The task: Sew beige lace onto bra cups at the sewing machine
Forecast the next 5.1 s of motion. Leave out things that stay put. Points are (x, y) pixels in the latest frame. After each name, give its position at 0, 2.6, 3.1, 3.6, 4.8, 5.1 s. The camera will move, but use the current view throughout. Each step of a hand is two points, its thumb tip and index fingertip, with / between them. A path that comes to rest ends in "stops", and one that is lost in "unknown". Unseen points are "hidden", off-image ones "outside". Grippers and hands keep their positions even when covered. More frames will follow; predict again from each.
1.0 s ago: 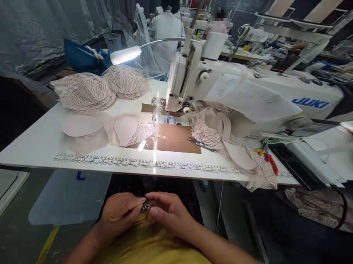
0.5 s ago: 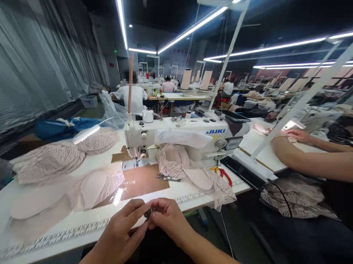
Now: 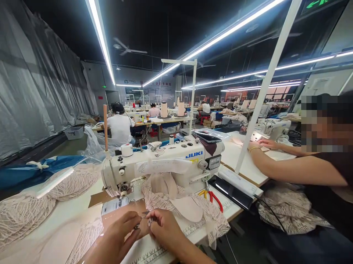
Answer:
metal bobbin case: (150, 221) hidden hidden (131, 229) stops
empty metal bobbin: (136, 228) (162, 148) hidden hidden hidden hidden
left hand: (140, 228)/(145, 226) (161, 147)/(159, 150) (159, 148)/(161, 150) (160, 150)/(163, 152) (136, 205)/(133, 206) (128, 203)/(131, 200)

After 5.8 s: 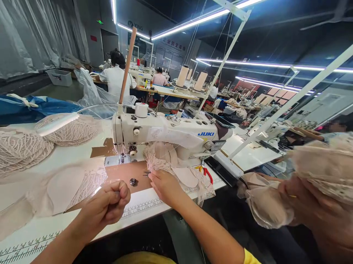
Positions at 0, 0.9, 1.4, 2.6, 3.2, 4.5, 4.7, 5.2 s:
metal bobbin case: (133, 182) (133, 182) (133, 182) (133, 182) (133, 182) (126, 205) stops
black thread snips: (147, 174) (147, 190) (143, 193) (140, 188) (156, 186) stops
bobbin wound with pale thread: hidden hidden hidden hidden hidden (142, 199) (134, 203) hidden
left hand: (124, 200)/(121, 199) (126, 198)/(126, 201) (120, 205)/(121, 209) (114, 209)/(115, 215) (126, 197)/(133, 188) (127, 197)/(131, 198) (129, 199)/(132, 203) (127, 198)/(132, 193)
right hand: (154, 181)/(149, 177) (149, 192)/(142, 199) (146, 193)/(139, 198) (140, 187)/(136, 195) (121, 210)/(119, 211) (140, 205)/(141, 198) (131, 211)/(135, 203) (138, 205)/(136, 200)

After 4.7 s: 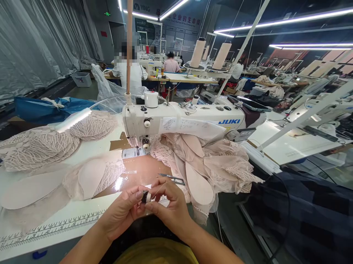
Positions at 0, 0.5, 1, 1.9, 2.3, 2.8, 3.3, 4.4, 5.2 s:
metal bobbin case: (145, 197) (143, 195) (140, 192) (140, 193) (139, 194) (141, 192) hidden outside outside
black thread snips: (172, 178) (172, 178) (172, 178) (172, 178) (172, 178) (172, 178) (172, 178) (161, 173) hidden
left hand: (145, 192)/(148, 195) (142, 191)/(147, 186) (140, 187)/(143, 183) (142, 186)/(143, 185) (140, 187)/(144, 183) (142, 190)/(143, 186) unknown
right hand: (146, 204)/(150, 196) (154, 198)/(151, 193) (149, 198)/(148, 201) (152, 205)/(148, 210) (151, 217)/(146, 216) (147, 221)/(144, 222) (150, 211)/(148, 219) (172, 181)/(165, 176) (147, 219)/(140, 211)

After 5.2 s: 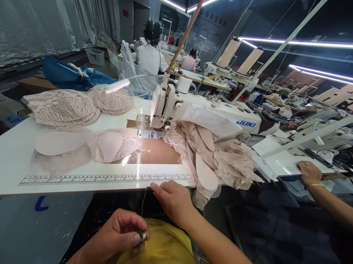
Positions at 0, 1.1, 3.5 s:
metal bobbin case: (141, 236) (131, 206) hidden
left hand: (139, 236)/(144, 230) (114, 220)/(118, 203) unknown
right hand: (157, 190)/(152, 183) (132, 212)/(131, 213) unknown

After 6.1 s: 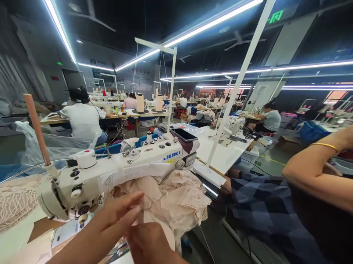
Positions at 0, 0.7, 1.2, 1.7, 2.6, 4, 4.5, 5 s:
left hand: (137, 214)/(139, 198) (154, 152)/(149, 160) (137, 145)/(132, 153) (126, 157)/(126, 161) (125, 150)/(123, 156) (139, 149)/(135, 153) (134, 147)/(133, 152) (132, 147)/(130, 152)

